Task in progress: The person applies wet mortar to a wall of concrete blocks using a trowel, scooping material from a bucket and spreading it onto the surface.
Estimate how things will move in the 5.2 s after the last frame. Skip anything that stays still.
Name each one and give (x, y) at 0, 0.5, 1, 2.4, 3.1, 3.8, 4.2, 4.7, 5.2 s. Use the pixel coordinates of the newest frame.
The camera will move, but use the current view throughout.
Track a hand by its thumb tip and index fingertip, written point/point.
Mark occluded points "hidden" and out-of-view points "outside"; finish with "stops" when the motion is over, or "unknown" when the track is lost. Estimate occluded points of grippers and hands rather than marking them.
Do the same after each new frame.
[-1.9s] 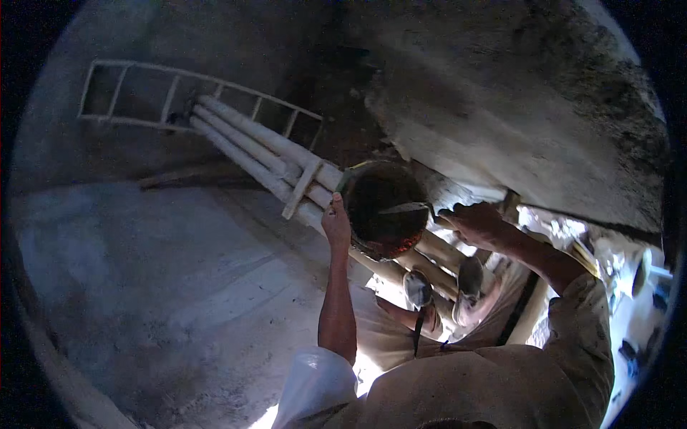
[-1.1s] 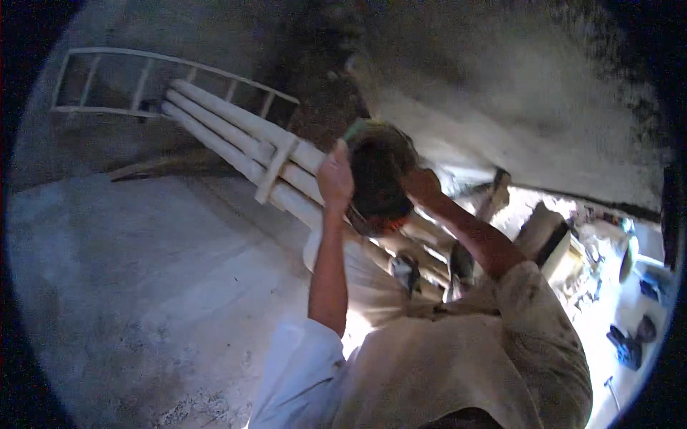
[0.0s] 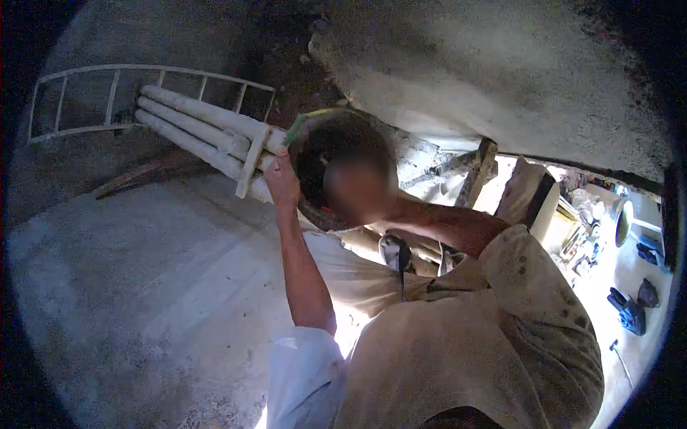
steel trowel with wooden handle: hidden (371, 140) (340, 202) (370, 193) (364, 169) (364, 160) (350, 152) (380, 164) (419, 242)
left hand: (288, 150)/(292, 153) (302, 138)/(308, 161) (272, 162)/(279, 180) (286, 144)/(298, 164) (286, 143)/(290, 170) (287, 147)/(292, 168) (271, 152)/(282, 171) (273, 152)/(261, 147) (323, 174)/(312, 171)
right hand: (343, 181)/(343, 170) (378, 146)/(374, 135) (340, 200)/(352, 212) (373, 186)/(369, 167) (386, 191)/(386, 181) (379, 172)/(375, 165) (396, 180)/(380, 162) (412, 212)/(412, 178) (470, 321)/(457, 265)

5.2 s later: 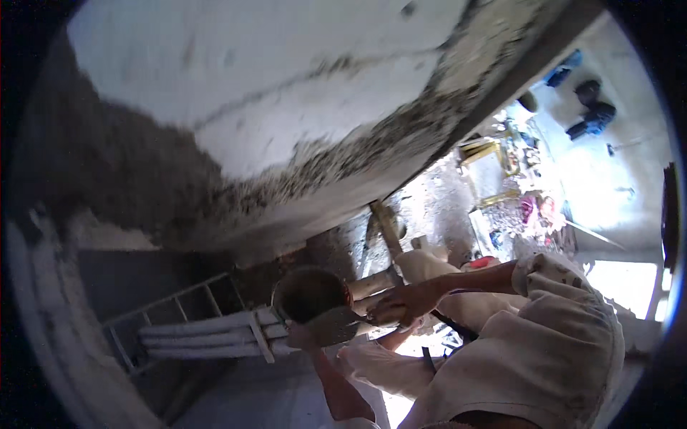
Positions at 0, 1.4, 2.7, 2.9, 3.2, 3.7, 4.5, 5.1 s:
mortar bucket with green-yellow handle: (311, 300) (318, 327) outside hidden hidden outside outside outside
steel trowel with wooden handle: (346, 322) outside (487, 316) (465, 319) (440, 351) (515, 362) hidden (132, 349)
left hand: (300, 317)/(295, 318) (254, 363)/(263, 354) outside unknown
right hand: (402, 328)/(373, 314) outside (540, 336)/(538, 309) (492, 333)/(474, 304) (512, 360)/(503, 332) (610, 302)/(594, 267) unknown

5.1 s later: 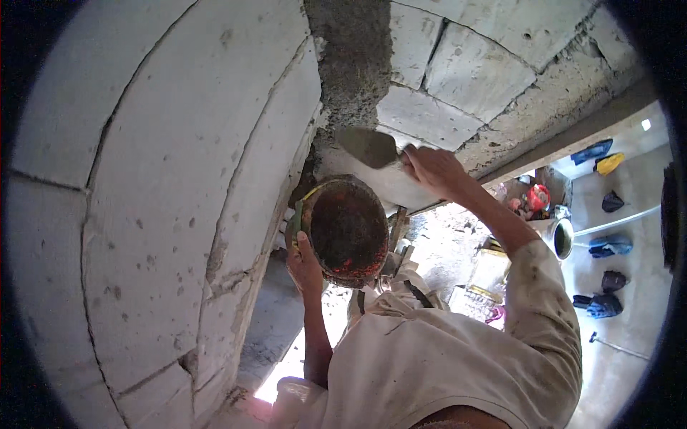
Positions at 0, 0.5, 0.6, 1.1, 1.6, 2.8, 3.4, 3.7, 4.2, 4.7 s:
mortar bucket with green-yellow handle: (340, 231) (326, 258) (326, 260) (334, 255) (332, 266) (356, 226) (332, 243) (322, 262) (338, 256) (377, 204)
steel trowel with wooden handle: (378, 149) (361, 110) (360, 114) (336, 150) (317, 166) (372, 246) (371, 244) (368, 229) (421, 125) (399, 203)
left hand: (303, 232)/(302, 231) (292, 252)/(301, 257) (294, 254)/(298, 256) (296, 262)/(302, 279) (293, 267)/(303, 281) (324, 217)/(322, 242) (299, 247)/(311, 263) (296, 268)/(297, 268) (305, 252)/(313, 261) (348, 190)/(340, 222)
right hand: (407, 165)/(412, 154) (387, 138)/(396, 131) (389, 147)/(399, 137) (342, 174)/(353, 162) (323, 182)/(329, 174) (399, 259)/(399, 247) (418, 254)/(411, 237) (406, 212)/(398, 207) (494, 156)/(493, 136) (417, 219)/(417, 204)

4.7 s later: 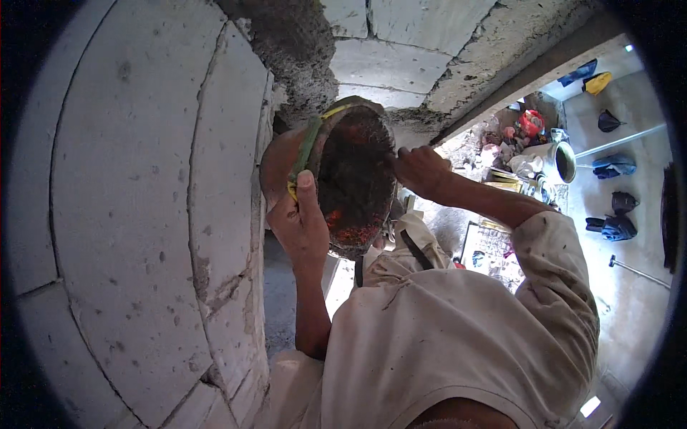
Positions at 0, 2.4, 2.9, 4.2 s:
mortar bucket with green-yellow handle: (341, 177) (404, 176) (409, 185) (424, 207)
steel trowel with wooden handle: (378, 161) (440, 287) (383, 305) (394, 307)
left hand: (302, 172)/(307, 206) (389, 135)/(365, 135) (408, 138)/(379, 139) (425, 175)/(406, 172)
right hand: (401, 174)/(398, 158) (427, 293)/(428, 298) (368, 304)/(369, 310) (385, 310)/(381, 315)

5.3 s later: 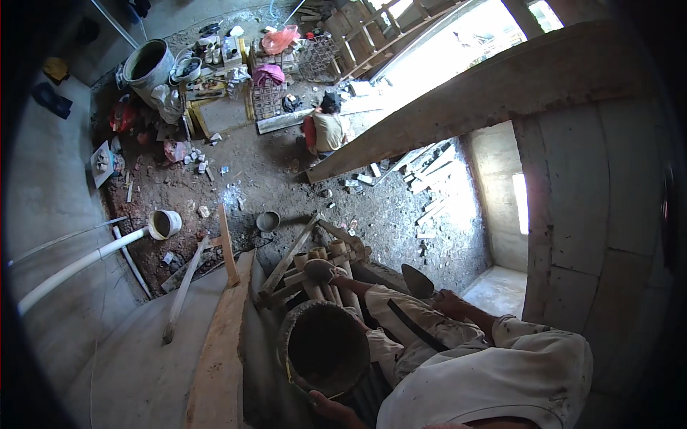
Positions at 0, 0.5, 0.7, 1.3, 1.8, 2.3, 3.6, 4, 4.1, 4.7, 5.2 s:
mortar bucket with green-yellow handle: (325, 350) (332, 361) (336, 371) (348, 426) outside outside outside outside outside outside outside
steel trowel with wooden handle: (423, 286) (408, 276) (397, 273) (321, 358) outside outside hidden hidden hidden outside outside
left hand: (312, 390)/(309, 387) (324, 404)/(323, 396) (329, 413)/(336, 404) outside outside outside outside outside outside outside outside
right hand: (431, 305)/(437, 296) (421, 297)/(425, 284) (412, 292)/(417, 279) (372, 355)/(355, 340) outside outside unknown

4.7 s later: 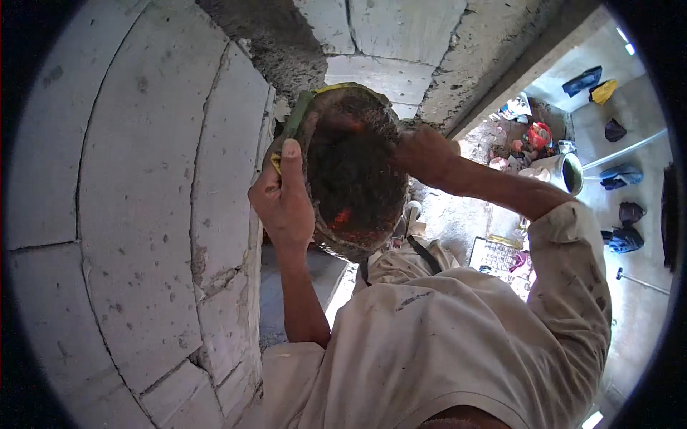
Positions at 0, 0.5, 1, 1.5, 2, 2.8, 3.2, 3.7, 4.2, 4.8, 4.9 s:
mortar bucket with green-yellow handle: (346, 172) (323, 190) (322, 235) (309, 247) (323, 216) (326, 211) (319, 201) (326, 204) (316, 215) stops
steel trowel with wooden handle: (384, 156) (357, 198) (255, 254) hidden (448, 145) hidden hidden hidden hidden hidden hidden
left hand: (291, 139)/(301, 173) (247, 187)/(264, 211) (245, 251)/(254, 245) (243, 264)/(264, 276) (264, 209)/(272, 214) (271, 204)/(287, 226) (263, 198)/(279, 217) (265, 199)/(284, 220) (260, 212)/(277, 233) (260, 219)/(277, 221) (258, 219)/(276, 217)
right hand: (408, 163)/(404, 152) (396, 197)/(393, 185) (406, 184)/(339, 120) unknown

